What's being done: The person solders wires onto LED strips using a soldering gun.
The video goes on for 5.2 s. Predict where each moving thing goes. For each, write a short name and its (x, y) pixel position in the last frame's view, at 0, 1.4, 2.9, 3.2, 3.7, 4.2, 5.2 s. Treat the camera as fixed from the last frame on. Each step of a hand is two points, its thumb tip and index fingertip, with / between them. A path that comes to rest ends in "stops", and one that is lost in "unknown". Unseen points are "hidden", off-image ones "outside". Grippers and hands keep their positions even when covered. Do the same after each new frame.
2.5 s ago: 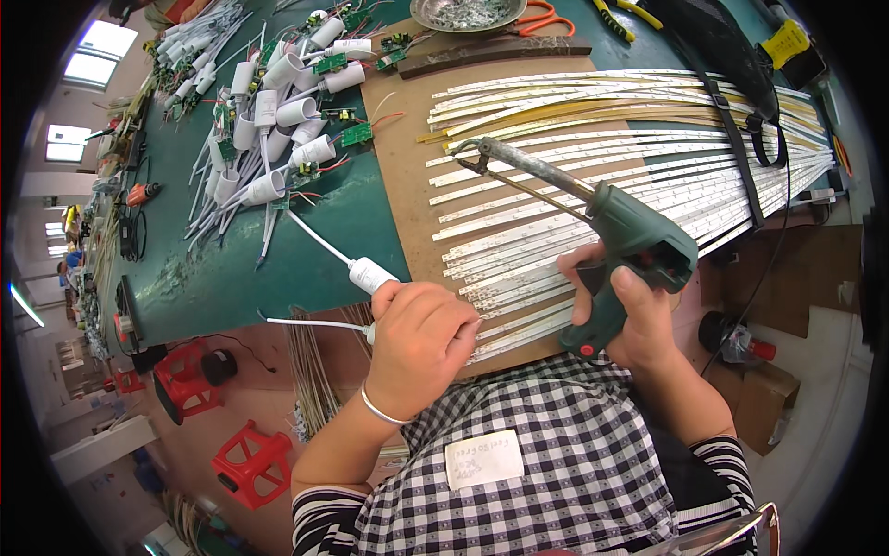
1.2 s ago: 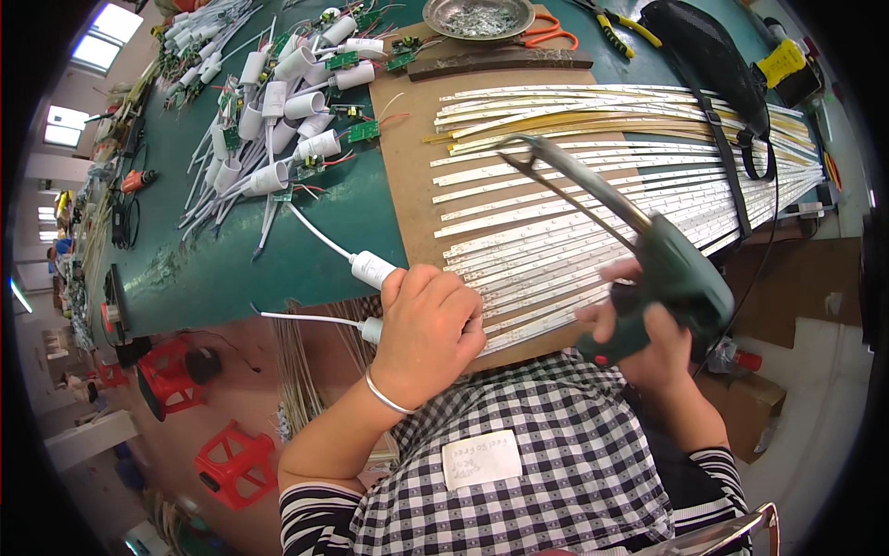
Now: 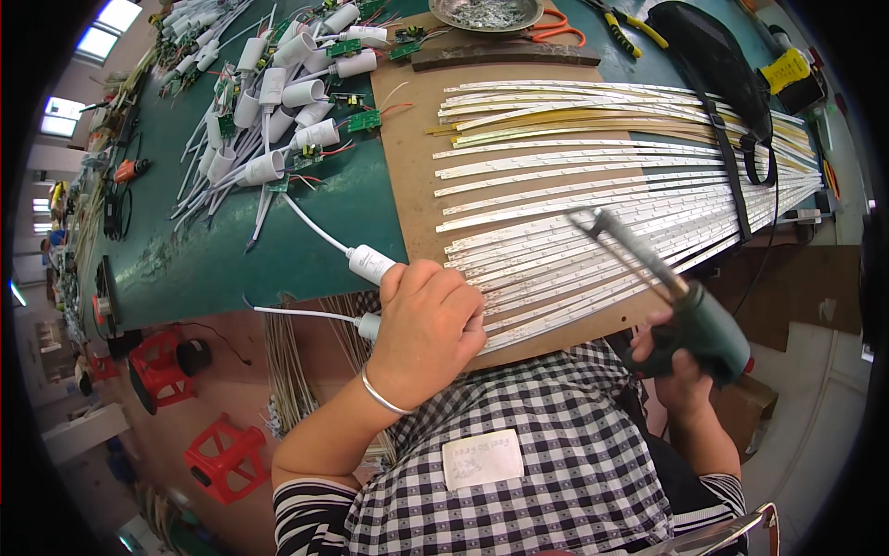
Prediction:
green soldering gun: (688, 317) (703, 247) (701, 258) (707, 273) (642, 374) (609, 381) (601, 381)
white end cap with cable and driver board: (264, 168) (264, 168) (349, 276) (358, 294) stops
left hand: (471, 320)/(474, 315) (377, 289)/(404, 262) (439, 314)/(451, 304) (449, 327)/(462, 315) (451, 326)/(467, 308) stops
right hand: (673, 358)/(656, 308) (715, 277)/(683, 252) (707, 291)/(677, 252) (708, 320)/(675, 255) (624, 417)/(629, 355) (592, 408)/(604, 369) (590, 405)/(604, 365)

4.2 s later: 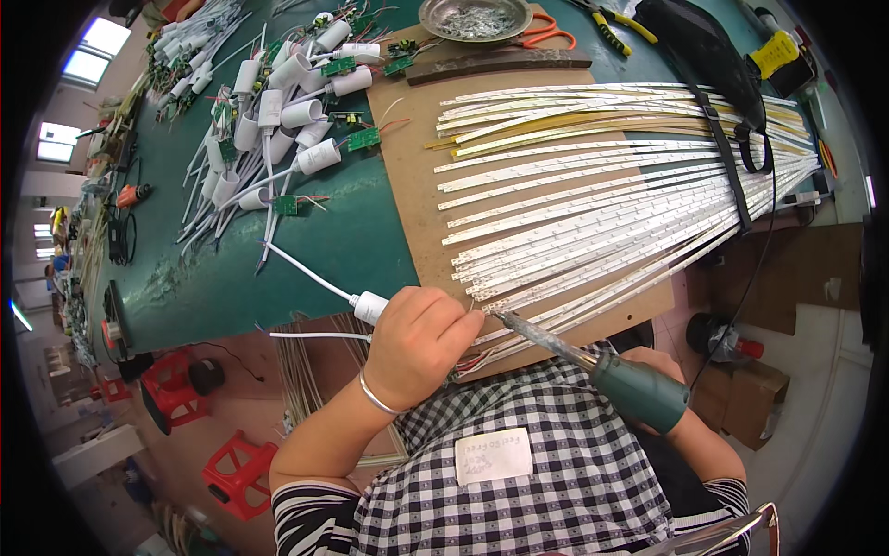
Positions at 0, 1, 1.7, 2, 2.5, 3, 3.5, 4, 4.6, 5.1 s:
green soldering gun: (618, 378) (610, 379) (654, 360) (655, 359) (658, 357) (600, 260) (605, 267) (592, 271) (586, 280) (586, 286)
left hand: (463, 334)/(476, 317) (462, 330)/(476, 317) (464, 329)/(475, 317) (465, 327)/(474, 317) (465, 333)/(475, 322) (455, 341)/(466, 331) (440, 340)/(440, 319) (436, 345)/(446, 333) (457, 341)/(456, 337) (455, 337)/(452, 337)
right hand: (604, 405)/(613, 367) (601, 403)/(613, 363) (640, 394)/(627, 359) (642, 391)/(629, 351) (644, 388)/(629, 350) (610, 309)/(565, 244) (610, 322)/(564, 251) (597, 325)/(558, 256) (583, 335)/(547, 271) (576, 344)/(547, 272)

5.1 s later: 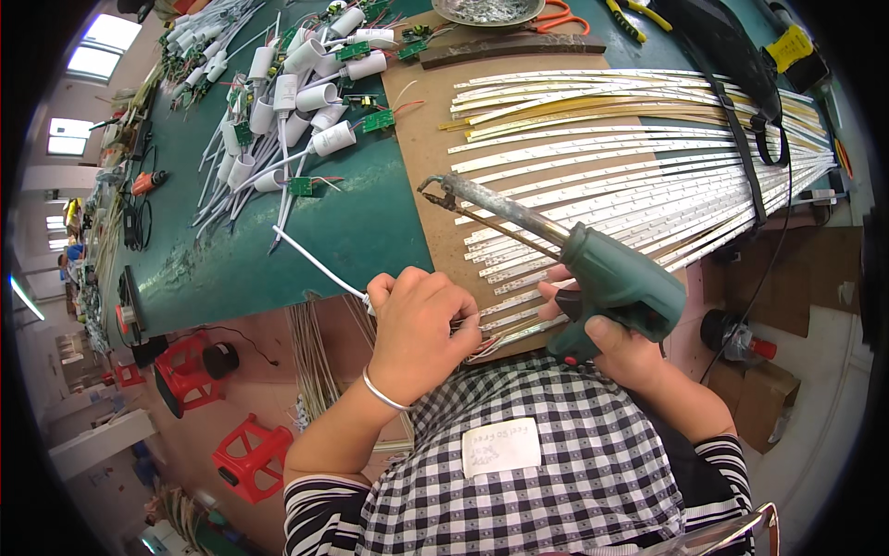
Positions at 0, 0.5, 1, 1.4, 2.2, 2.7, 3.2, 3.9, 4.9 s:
green soldering gun: (597, 270) (651, 340) (632, 369) (639, 366) (671, 342) (670, 345) (669, 338) (664, 343) (653, 370)
white end cap with cable and driver board: (372, 302) (376, 304) (379, 303) (379, 302) (375, 302) (379, 303) (408, 322) (408, 322) hidden
white end cap with cable and driver board: (269, 181) (269, 181) (269, 181) (269, 181) (269, 181) (269, 181) (269, 181) (333, 251) (390, 297)
left hand: (466, 320)/(463, 320) (470, 315)/(467, 318) (470, 315)/(468, 318) (470, 315)/(469, 318) (470, 315)/(466, 319) (471, 328)/(467, 330) (400, 259)/(389, 250) (421, 260)/(424, 253) (481, 321)/(493, 308)
right hand: (585, 328)/(559, 256) (628, 376)/(612, 335) (619, 401)/(632, 353) (619, 396)/(635, 349) (656, 383)/(647, 338) (653, 384)/(644, 339) (663, 381)/(650, 326) (648, 381)/(655, 330) (628, 408)/(648, 356)

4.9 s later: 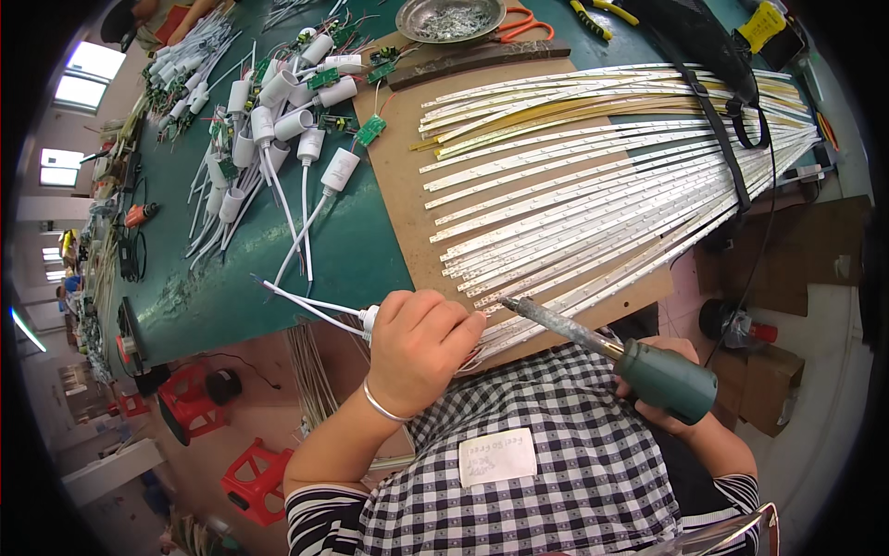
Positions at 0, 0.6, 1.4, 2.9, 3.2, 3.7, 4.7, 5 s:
green soldering gun: (645, 370) (633, 374) (623, 370) (615, 370) (628, 365) (630, 360) stops
right hand: (622, 410)/(638, 356) (614, 412)/(632, 360) (608, 403)/(622, 358) (607, 403)/(619, 354) (613, 407)/(626, 352) stops

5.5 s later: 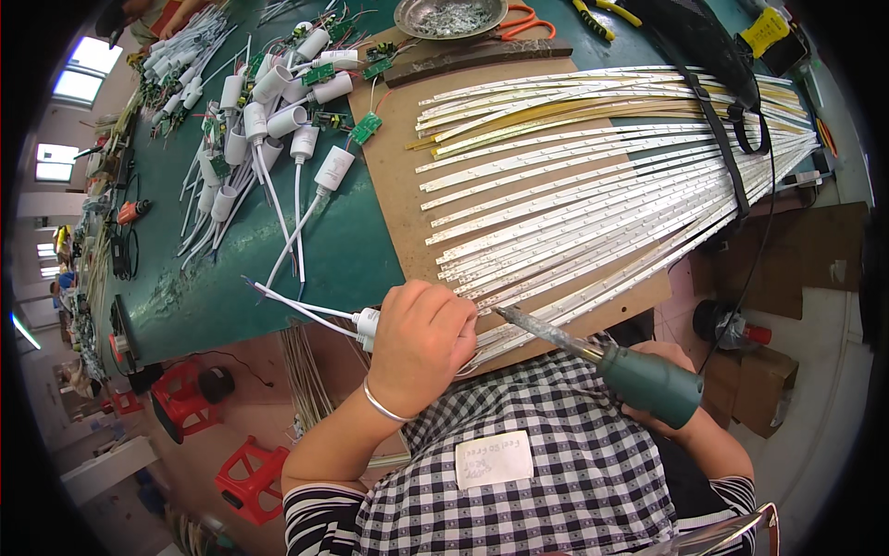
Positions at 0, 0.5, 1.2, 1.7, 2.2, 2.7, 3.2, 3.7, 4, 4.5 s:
green soldering gun: (628, 373) (612, 371) (647, 360) (647, 360) (650, 353) (658, 333) (659, 337) (655, 339) (651, 346) (645, 357)
white end cap with cable and driver board: (368, 322) (368, 323) (368, 323) (369, 325) (392, 333) (390, 353) (399, 334) (399, 334) hidden hidden
white end cap with cable and driver board: (333, 168) (333, 168) (333, 168) (333, 168) (333, 168) (333, 168) (334, 117) (358, 252) (340, 267) (376, 296)
left hand: (463, 323)/(468, 316) (462, 324)/(468, 316) (465, 325)/(469, 317) (466, 329)/(468, 324) (419, 325)/(412, 305) (367, 334)/(360, 324) (388, 99)/(370, 103) (419, 248)/(418, 233) (428, 308)/(430, 304) (457, 338)/(463, 333)
right hand: (610, 407)/(624, 357) (602, 404)/(615, 357) (621, 404)/(637, 342) (622, 402)/(636, 341) (633, 395)/(636, 335) (650, 375)/(654, 320) (648, 379)/(655, 325) (636, 374)/(648, 326) (630, 383)/(642, 334) (624, 401)/(637, 343)

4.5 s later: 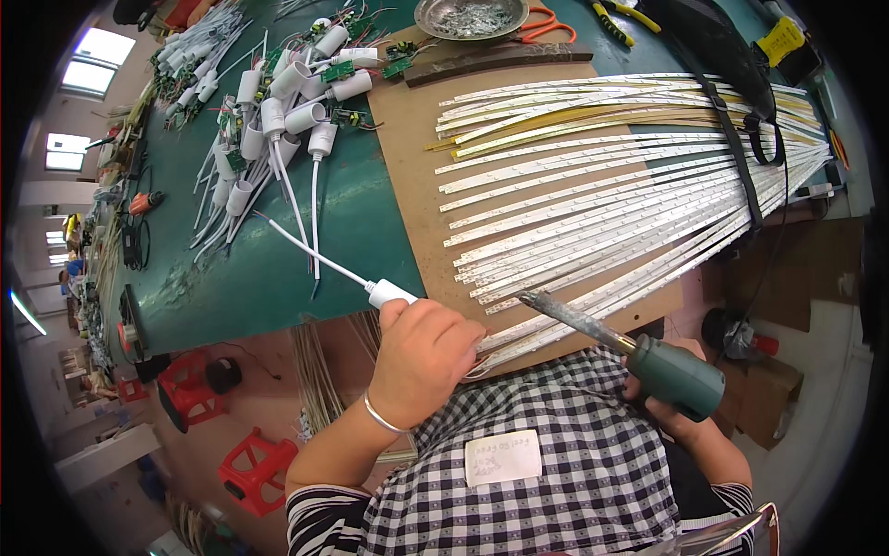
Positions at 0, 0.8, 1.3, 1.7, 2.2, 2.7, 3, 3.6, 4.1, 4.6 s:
green soldering gun: (653, 364) (639, 376) (623, 373) (615, 370) (615, 377) (612, 374) (648, 372) (647, 372) (618, 377) (614, 373)
white end cap with cable and driver board: (390, 296) (379, 284) (380, 281) (379, 279) (379, 278) (380, 275) (378, 277) (378, 279) (377, 285) (380, 286)
left hand: (470, 341)/(476, 335) (469, 323)/(469, 319) (472, 318)/(470, 315) (469, 320)/(469, 314) (470, 318)/(470, 311) (470, 315)/(470, 311) (471, 316)/(470, 311) (471, 317)/(468, 313) (463, 333)/(462, 332) (469, 330)/(463, 329)
right hand: (631, 407)/(646, 351) (617, 416)/(634, 365) (607, 405)/(622, 360) (603, 402)/(616, 359) (600, 413)/(621, 361) (597, 409)/(616, 360) (614, 419)/(629, 359) (618, 420)/(634, 356) (603, 418)/(619, 360) (598, 417)/(613, 361)

